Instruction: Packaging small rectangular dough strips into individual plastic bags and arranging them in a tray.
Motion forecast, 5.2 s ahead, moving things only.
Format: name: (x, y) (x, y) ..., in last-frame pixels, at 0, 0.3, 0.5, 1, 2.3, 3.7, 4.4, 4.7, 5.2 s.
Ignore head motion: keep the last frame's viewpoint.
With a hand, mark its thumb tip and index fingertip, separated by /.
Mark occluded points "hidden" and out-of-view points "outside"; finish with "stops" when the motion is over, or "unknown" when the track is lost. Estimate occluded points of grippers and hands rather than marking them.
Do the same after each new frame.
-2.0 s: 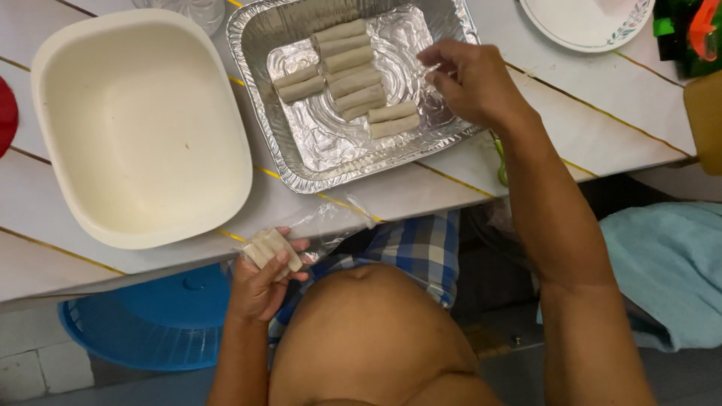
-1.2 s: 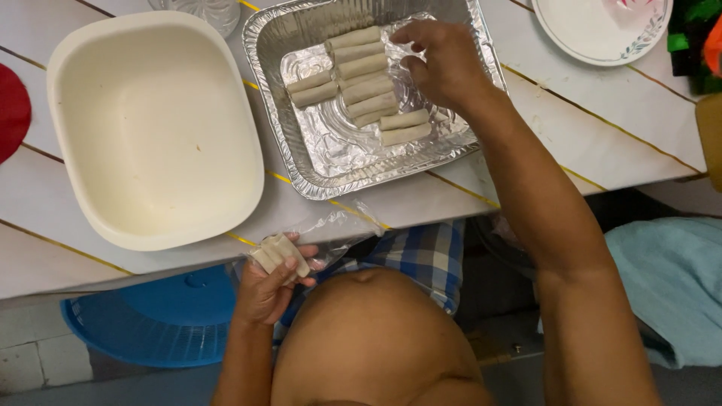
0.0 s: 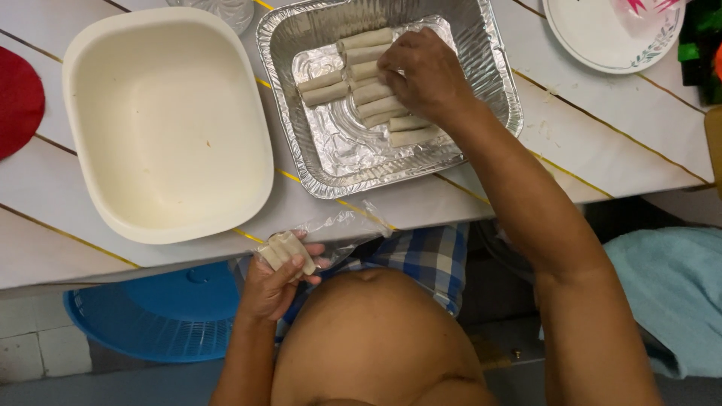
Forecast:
clear plastic bag of dough rolls: (302, 246) (302, 246) (302, 246) (303, 244) (308, 235) (301, 244) (299, 246) (314, 254) (313, 265)
small pale dough roll: (371, 69) (371, 74) (373, 71) (370, 58) (362, 228) (341, 226) (327, 233) (320, 239) (321, 252)
left hand: (302, 258)/(303, 235) (302, 258)/(303, 235) (302, 257)/(303, 234) (300, 254)/(302, 232) (286, 255)/(260, 219) (370, 269)/(362, 272) (372, 290)/(366, 292) (386, 309)/(382, 312) (389, 314)/(384, 316)
right hand: (382, 74)/(384, 68) (384, 76)/(382, 60) (380, 75)/(382, 62) (389, 63)/(396, 57) (379, 248)/(375, 233) (354, 236)/(358, 225) (345, 252)/(356, 235) (345, 240)/(353, 216) (328, 272)/(335, 232)

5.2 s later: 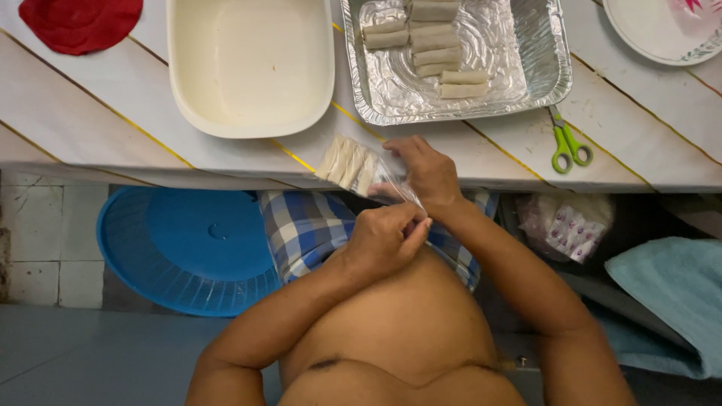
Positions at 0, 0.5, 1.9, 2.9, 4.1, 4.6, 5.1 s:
clear plastic bag of dough rolls: (361, 170) (359, 171) (387, 188) (367, 180) (355, 175) (355, 168) (353, 160)
small pale dough roll: (364, 174) (363, 173) (380, 193) (360, 180) (348, 174) (350, 168) (349, 161)
left hand: (427, 223)/(423, 225) (423, 222)/(421, 224) (316, 187)/(377, 173) (292, 172)/(341, 147) (301, 162)/(346, 160) (304, 155)/(347, 153) (303, 146)/(345, 149)
right hand: (370, 187)/(385, 147) (378, 174)/(389, 148) (397, 146)/(401, 149) (406, 130)/(411, 123) (513, 66)/(517, 56) (515, 21)/(515, 7) (478, 0)/outside

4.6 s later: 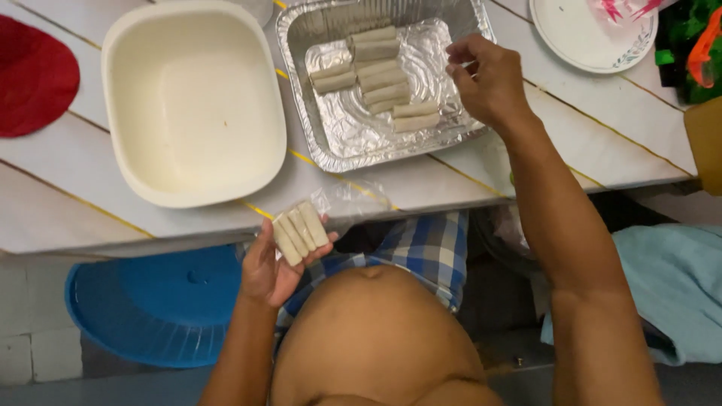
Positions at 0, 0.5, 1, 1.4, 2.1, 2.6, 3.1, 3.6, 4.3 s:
clear plastic bag of dough rolls: (318, 223) (315, 216) (314, 211) (315, 210) (314, 208) (313, 208) (312, 209) (314, 210) (308, 191)
small pale dough roll: (314, 224) (312, 216) (311, 213) (311, 211) (311, 209) (311, 210) (310, 211) (311, 210) (303, 192)
small pale dough roll: (377, 69) (377, 69) (377, 69) (377, 69) (377, 69) (376, 73) (377, 73) (383, 71) (427, 177)
left hand: (263, 221)/(309, 208) (261, 212)/(307, 203) (259, 206)/(307, 199) (260, 205)/(308, 199) (259, 203)/(305, 196) (257, 204)/(306, 196) (259, 204)/(305, 196) (270, 204)/(303, 193) (296, 201)/(272, 169)
right hand: (451, 66)/(449, 54) (414, 49)/(412, 47) (406, 38)/(402, 19) (398, 44)/(392, 26) (387, 56)/(395, 49) (388, 60)/(394, 55) (385, 60)/(396, 60) (386, 59)/(396, 52) (432, 177)/(440, 165)

